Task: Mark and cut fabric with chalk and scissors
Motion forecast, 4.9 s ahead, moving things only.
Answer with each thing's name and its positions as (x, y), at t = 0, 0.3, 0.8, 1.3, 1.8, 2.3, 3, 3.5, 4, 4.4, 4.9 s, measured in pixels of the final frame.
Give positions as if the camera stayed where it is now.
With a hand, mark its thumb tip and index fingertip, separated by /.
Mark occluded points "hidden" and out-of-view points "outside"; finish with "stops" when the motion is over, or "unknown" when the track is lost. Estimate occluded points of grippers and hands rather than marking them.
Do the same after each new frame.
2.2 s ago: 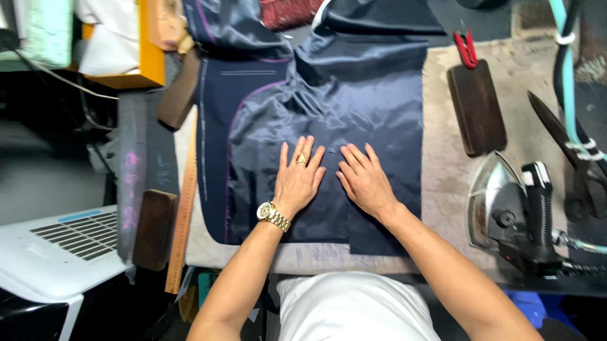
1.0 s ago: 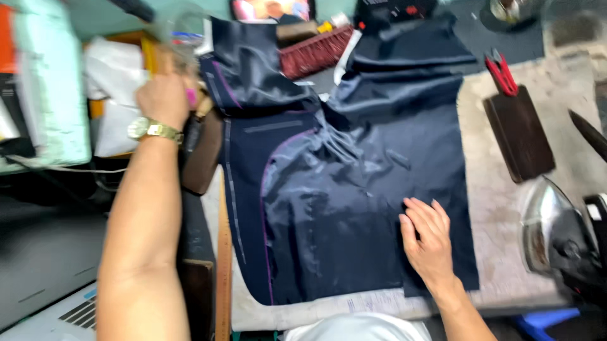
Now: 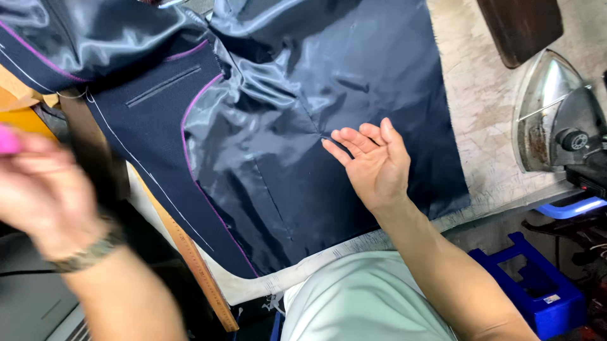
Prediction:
pink tailor's chalk: (7, 140) (257, 143) (297, 141) (304, 136) (305, 130) (298, 131) (308, 131) (313, 131) (316, 130) (318, 130) (276, 187)
left hand: outside (261, 149)/(244, 123) (303, 146)/(291, 125) (306, 142)/(300, 120) (305, 137)/(302, 114) (299, 136)/(295, 125) (307, 138)/(303, 118) (311, 135)/(315, 118) (311, 136)/(316, 119) (314, 134)/(319, 118) (274, 196)/(262, 178)
right hand: (386, 121)/(363, 129) (397, 118)/(369, 127) (400, 116)/(367, 126) (399, 116)/(365, 124) (395, 117)/(363, 128) (394, 120)/(362, 128) (400, 117)/(367, 126) (399, 119)/(364, 127) (400, 119)/(364, 126) (401, 120)/(365, 127) (319, 169)/(324, 157)

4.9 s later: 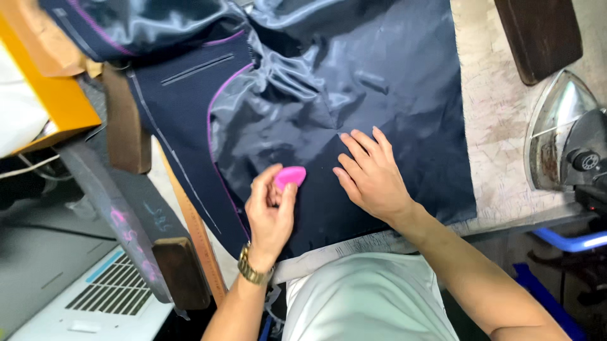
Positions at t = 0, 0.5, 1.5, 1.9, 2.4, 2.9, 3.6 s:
pink tailor's chalk: (290, 177) (315, 243) (362, 226) (400, 209) (446, 192) (434, 187) (453, 180)
navy jacket panel with satin lining: (318, 109) (318, 109) (318, 109) (318, 109) (318, 109) (300, 108) (307, 105)
long wooden ruler: (196, 230) (196, 230) (197, 244) (185, 229) hidden hidden (127, 295)
left hand: (287, 185)/(278, 167) (306, 252)/(295, 237) (221, 273)/(227, 274) (211, 268)/(214, 265) (130, 116)/(123, 106) (68, 4)/outside outside
right hand: (333, 164)/(339, 153) (318, 242)/(312, 240) (363, 229)/(351, 219) (404, 211)/(390, 206) (451, 192)/(435, 183) (439, 187)/(424, 178) (457, 181)/(442, 169)

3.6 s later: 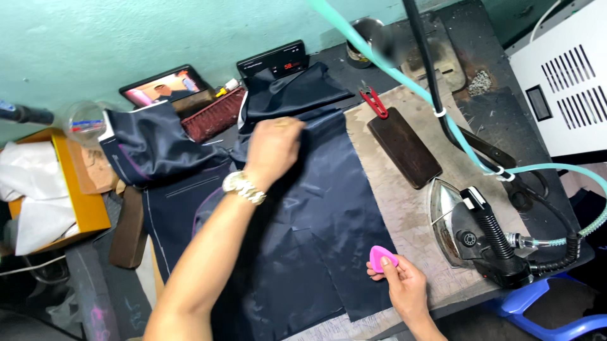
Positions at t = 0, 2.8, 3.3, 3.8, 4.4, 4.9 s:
pink tailor's chalk: (382, 259) hidden (329, 245) (328, 258) (374, 276) (383, 276)
clear plastic ruler: hidden (211, 163) (211, 163) (247, 145) hidden hidden
navy jacket panel with satin lining: (275, 208) (294, 227) (273, 225) (280, 208) stops
left hand: (294, 137)/(304, 128) (255, 240)/(259, 232) (178, 211)/(184, 192) (227, 140)/(238, 128) (242, 146)/(246, 138) (235, 144)/(236, 138)

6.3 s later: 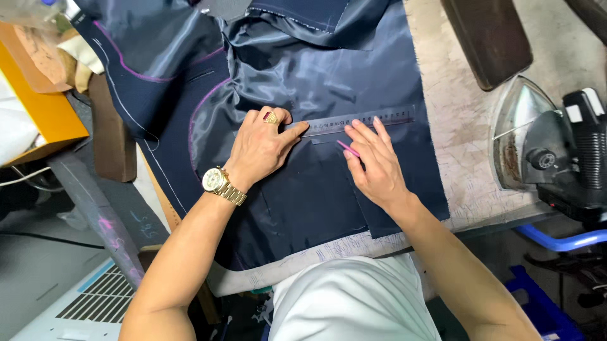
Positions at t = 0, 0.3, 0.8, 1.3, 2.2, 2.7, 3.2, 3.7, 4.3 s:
pink tailor's chalk: (348, 149) (301, 179) (295, 177) (294, 177) (316, 172) (375, 150) stops
clear plastic ruler: (327, 125) (326, 126) (326, 126) (330, 127) (330, 129) (334, 130) (336, 132) stops
right hand: (343, 151)/(347, 147) (300, 180)/(304, 174) (293, 177)/(296, 171) (291, 173)/(294, 168) (313, 172)/(318, 166) (368, 150)/(374, 149) (372, 150)/(376, 150) stops

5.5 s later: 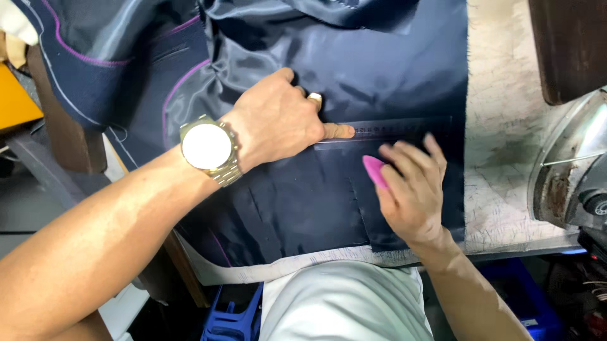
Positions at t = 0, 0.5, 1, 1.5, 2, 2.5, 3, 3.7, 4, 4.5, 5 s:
pink tailor's chalk: (376, 171) (317, 158) (315, 159) (364, 158) (391, 135) (378, 132) (378, 133) (373, 135) (369, 133) (362, 139) (354, 147)
clear plastic ruler: (349, 132) (351, 130) (351, 131) (350, 133) (322, 101) stops
left hand: (302, 126)/(322, 134) (298, 120)/(293, 134) (300, 120)/(295, 132) (306, 132)/(303, 137) (319, 147)/(332, 133) (321, 153)/(334, 139) stops
right hand: (371, 168)/(378, 167) (315, 154)/(313, 155) (316, 154)/(312, 154) (366, 154)/(359, 156) (390, 134)/(374, 132) (379, 130)/(364, 126) (381, 130)/(367, 124) (377, 130)/(362, 126) (373, 127)/(355, 131) (360, 141)/(361, 152) (351, 144)/(356, 162)

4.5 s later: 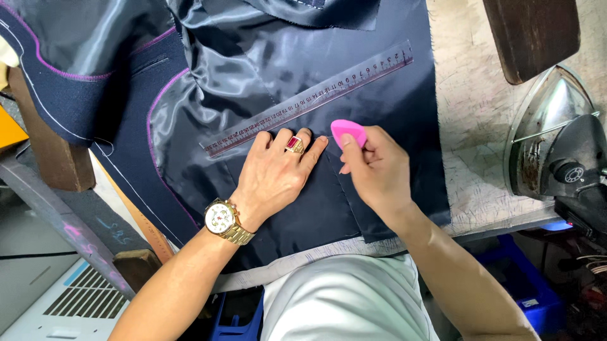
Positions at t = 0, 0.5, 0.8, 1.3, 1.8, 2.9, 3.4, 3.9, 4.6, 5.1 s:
pink tailor's chalk: (348, 134) (341, 142) (341, 141) (358, 123) (353, 118) (269, 157) outside hidden hidden hidden
flat metal blade with wooden handle: hidden hidden hidden hidden hidden hidden hidden hidden outside (383, 230)
left hand: (310, 151)/(322, 137) (309, 152)/(321, 137) (309, 152)/(322, 138) (308, 151)/(323, 135) (306, 151)/(322, 137) (260, 166)/(267, 168) outside unknown
right hand: (346, 135)/(348, 146) (338, 140)/(344, 156) (337, 138)/(344, 155) (350, 119)/(351, 141) (350, 113)/(344, 124) (388, 152)/(378, 146) unknown

